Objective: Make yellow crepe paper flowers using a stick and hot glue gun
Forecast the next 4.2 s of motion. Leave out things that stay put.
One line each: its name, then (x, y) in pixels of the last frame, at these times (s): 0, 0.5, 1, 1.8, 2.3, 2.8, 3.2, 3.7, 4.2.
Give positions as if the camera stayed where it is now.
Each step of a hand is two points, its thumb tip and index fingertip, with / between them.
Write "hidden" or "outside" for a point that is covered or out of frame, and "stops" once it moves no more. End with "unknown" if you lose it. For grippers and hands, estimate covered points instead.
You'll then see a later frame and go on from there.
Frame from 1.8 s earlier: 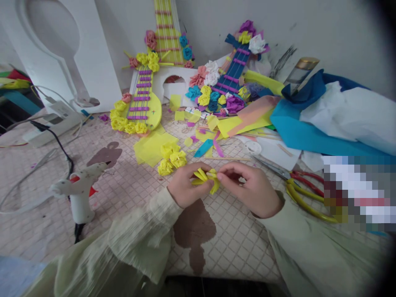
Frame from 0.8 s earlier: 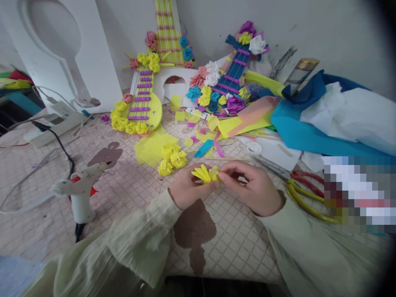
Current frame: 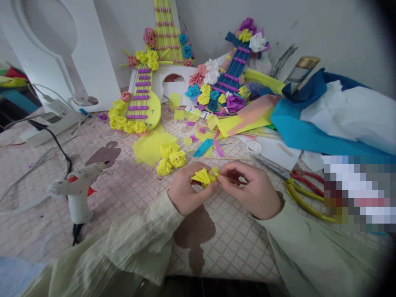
thin wooden stick: hidden hidden hidden (218, 175) (218, 175) (220, 178) (222, 178) (222, 178) (223, 182)
left hand: (218, 185)/(215, 178) (212, 182)/(213, 180) (211, 182)/(212, 180) (213, 177)/(212, 179) (214, 179)/(213, 179) (214, 177)/(213, 179) (214, 178)/(212, 177) (213, 177)/(213, 177) (211, 174)/(208, 180)

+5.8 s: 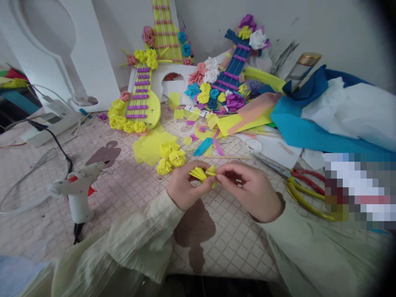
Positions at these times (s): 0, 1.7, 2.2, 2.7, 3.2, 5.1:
white hot glue gun: (77, 187) hidden (194, 235) (193, 234) (194, 235) (67, 197)

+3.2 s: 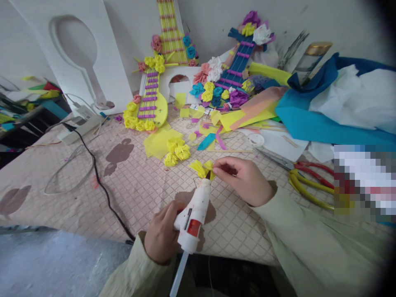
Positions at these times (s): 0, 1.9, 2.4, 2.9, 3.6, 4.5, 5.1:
white hot glue gun: (195, 214) (94, 181) stops
yellow crepe paper strip: (202, 169) (205, 169) (205, 171) (206, 168) (206, 164) (204, 167) (198, 159)
left hand: (192, 220)/(186, 214) (111, 199)/(113, 195) (190, 183)/(192, 180) unknown
right hand: (215, 170)/(213, 171) (217, 168)/(214, 169) (216, 170)/(214, 170) (218, 167)/(215, 168) (218, 168)/(218, 167) (216, 171)/(219, 171) (219, 166)/(216, 162)

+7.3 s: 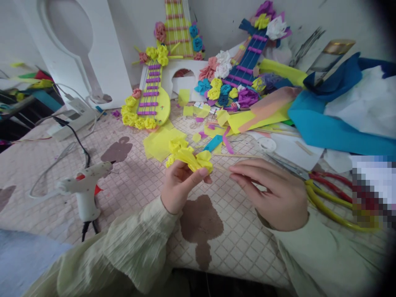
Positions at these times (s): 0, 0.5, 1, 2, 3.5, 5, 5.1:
yellow crepe paper strip: (197, 161) (212, 175) (213, 179) (207, 156) (208, 164) (207, 167) (208, 168)
thin wooden stick: (226, 169) (236, 179) (239, 177) (228, 145) (231, 136) (213, 162) (214, 162)
left hand: (205, 170)/(204, 166) (223, 190)/(225, 170) (226, 186)/(221, 181) (209, 157)/(212, 154) (221, 165)/(217, 163) (215, 164)/(218, 164) (215, 164)/(218, 164)
right hand: (239, 174)/(228, 172) (230, 184)/(230, 179) (228, 181)/(229, 185) (213, 152)/(222, 159) (239, 151)/(226, 141) (222, 163)/(215, 163) (222, 163)/(214, 163)

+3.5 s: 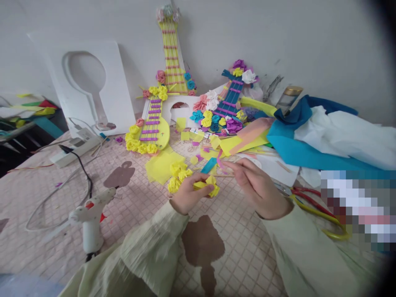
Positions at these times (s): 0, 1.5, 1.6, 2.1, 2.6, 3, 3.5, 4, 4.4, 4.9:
thin wooden stick: (224, 163) (211, 184) (211, 184) (212, 184) (212, 184) (213, 184) (212, 185) (212, 184) (216, 178) (216, 179)
left hand: (218, 187)/(214, 184) (213, 186)/(215, 186) (213, 186)/(216, 186) (212, 187)/(216, 184) (212, 187)/(215, 187) (212, 186)/(214, 187) (211, 188)/(215, 187) (211, 187)/(215, 186) (206, 180)/(207, 171) (79, 254)/(56, 265)
right hand: (231, 175)/(220, 166) (219, 185)/(213, 184) (219, 185)/(212, 184) (218, 184)/(214, 184) (218, 186)/(215, 189) (218, 186)/(216, 188) (217, 187)/(216, 192) (217, 186)/(215, 190) (219, 184)/(216, 188) (221, 183)/(218, 185)

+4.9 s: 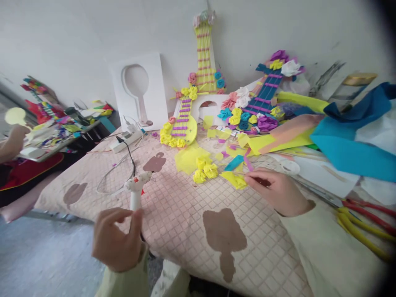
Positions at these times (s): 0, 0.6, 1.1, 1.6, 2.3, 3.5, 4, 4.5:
white hot glue gun: (137, 187) (143, 198) (220, 229) (219, 227) (220, 228) (211, 222) (176, 201) (144, 182)
yellow crepe paper strip: (235, 179) (230, 182) (226, 187) (226, 187) (225, 187) (227, 187) stops
thin wooden stick: (243, 173) (238, 175) (235, 183) (236, 184) (235, 185) (236, 183) (240, 181) (239, 181)
left hand: (131, 209)/(119, 212) (160, 207)/(160, 203) (213, 232)/(215, 222) (211, 229)/(214, 224) (211, 229)/(213, 228) (209, 228)/(209, 223) unknown
right hand: (247, 178)/(244, 180) (244, 181)/(240, 184) (239, 185)/(236, 190) (239, 186)/(236, 190) (238, 186)/(235, 191) (239, 185)/(237, 189) stops

